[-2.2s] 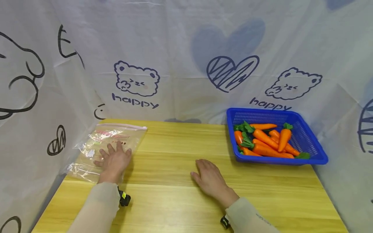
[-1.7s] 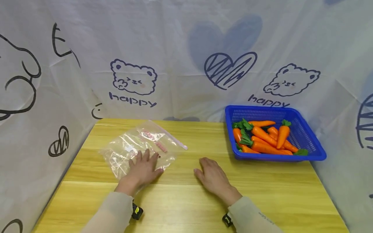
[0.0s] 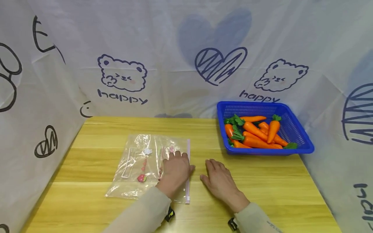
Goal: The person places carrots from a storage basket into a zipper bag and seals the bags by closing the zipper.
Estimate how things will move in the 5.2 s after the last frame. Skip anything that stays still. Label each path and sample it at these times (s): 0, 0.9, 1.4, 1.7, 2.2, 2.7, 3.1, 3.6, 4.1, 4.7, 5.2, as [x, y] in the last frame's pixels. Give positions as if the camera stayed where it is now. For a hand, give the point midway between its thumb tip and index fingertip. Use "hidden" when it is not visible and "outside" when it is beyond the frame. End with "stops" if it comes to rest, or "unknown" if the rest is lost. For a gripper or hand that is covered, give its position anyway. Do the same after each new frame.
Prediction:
clear plastic zipper bag: [153, 168] [162, 162] [187, 148] [183, 158] [184, 162] [185, 165] [190, 165] stops
left hand: [187, 161] [186, 149] [175, 135] [153, 147] [156, 148] [159, 143] [164, 145] [164, 146] [162, 148] stops
right hand: [202, 165] [195, 156] [200, 132] [200, 134] [208, 141] [200, 146] [204, 146] [203, 147] [204, 146] stops

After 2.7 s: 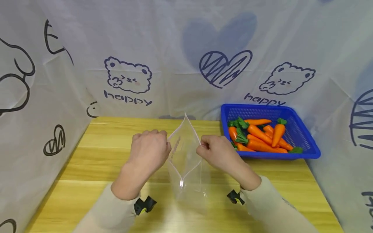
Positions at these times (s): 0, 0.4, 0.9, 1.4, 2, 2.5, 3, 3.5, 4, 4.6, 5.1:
left hand: [162, 144] [167, 146] [167, 147] [165, 149] [163, 150] [164, 152] [165, 151] [166, 152] [163, 153] [153, 160] [163, 152]

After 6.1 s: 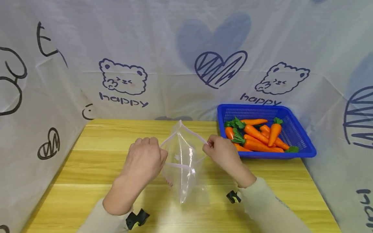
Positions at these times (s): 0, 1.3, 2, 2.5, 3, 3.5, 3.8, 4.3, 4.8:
toy carrot with broad leaves: [256, 134] [256, 134] [256, 134] [256, 136] [253, 136] [249, 134] [248, 134] [249, 132] [233, 133]
plump toy carrot with leaves: [274, 133] [272, 137] [259, 131] [250, 127] stops
right hand: [204, 146] [268, 130] [259, 132] [256, 136] [252, 138] [247, 134] [246, 133] [249, 133] [234, 137]

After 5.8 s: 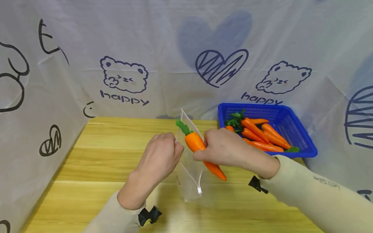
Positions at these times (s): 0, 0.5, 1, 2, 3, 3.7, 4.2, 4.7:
clear plastic zipper bag: [195, 170] [207, 172] [194, 164] [185, 162] stops
toy carrot with broad leaves: [203, 154] [203, 147] [187, 163] [177, 180] [195, 173] stops
left hand: [173, 146] [196, 151] [178, 147] [162, 139] [170, 138] [171, 141] stops
right hand: [201, 153] [202, 145] [198, 146] [209, 135] [207, 139] [227, 120] [251, 122] [249, 129]

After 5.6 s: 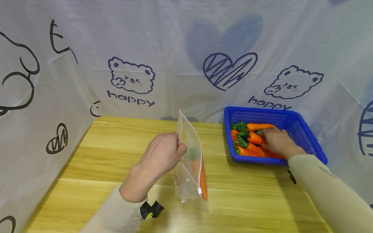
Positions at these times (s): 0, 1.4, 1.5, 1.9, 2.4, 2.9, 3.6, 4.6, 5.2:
clear plastic zipper bag: [191, 164] [192, 166] [192, 166] [193, 166] [197, 174] [198, 170] [206, 166] [190, 164] [193, 163]
toy carrot with broad leaves: [200, 177] [202, 179] [202, 180] [202, 180] [203, 180] [202, 183] [191, 188] [200, 186] [204, 182]
plump toy carrot with leaves: [259, 140] [249, 136] [245, 135] [232, 136] [199, 137] [213, 155] [202, 172] [190, 181] [196, 178]
left hand: [175, 147] [170, 145] [170, 145] [172, 145] [184, 146] [183, 142] [193, 140] [165, 140] [173, 142]
right hand: [255, 141] [249, 137] [245, 137] [232, 137] [198, 138] [210, 150] [204, 149] [212, 139] [212, 147]

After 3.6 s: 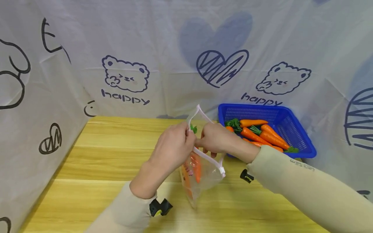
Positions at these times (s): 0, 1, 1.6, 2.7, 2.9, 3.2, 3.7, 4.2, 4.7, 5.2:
clear plastic zipper bag: [201, 161] [185, 159] [189, 158] [196, 160] stops
toy carrot with broad leaves: [187, 181] [195, 180] [199, 176] [208, 175] stops
plump toy carrot with leaves: [196, 163] [186, 170] [191, 169] [200, 170] stops
toy carrot with short stalks: [255, 145] [255, 145] [255, 145] [255, 145] [255, 145] [255, 145] [248, 144] [245, 138] [246, 137] [246, 130]
left hand: [188, 136] [160, 136] [168, 139] [176, 143] [175, 143] stops
right hand: [199, 144] [206, 135] [207, 143] [222, 126] [238, 123] [247, 129] [244, 143] [241, 139] [242, 135] [244, 131]

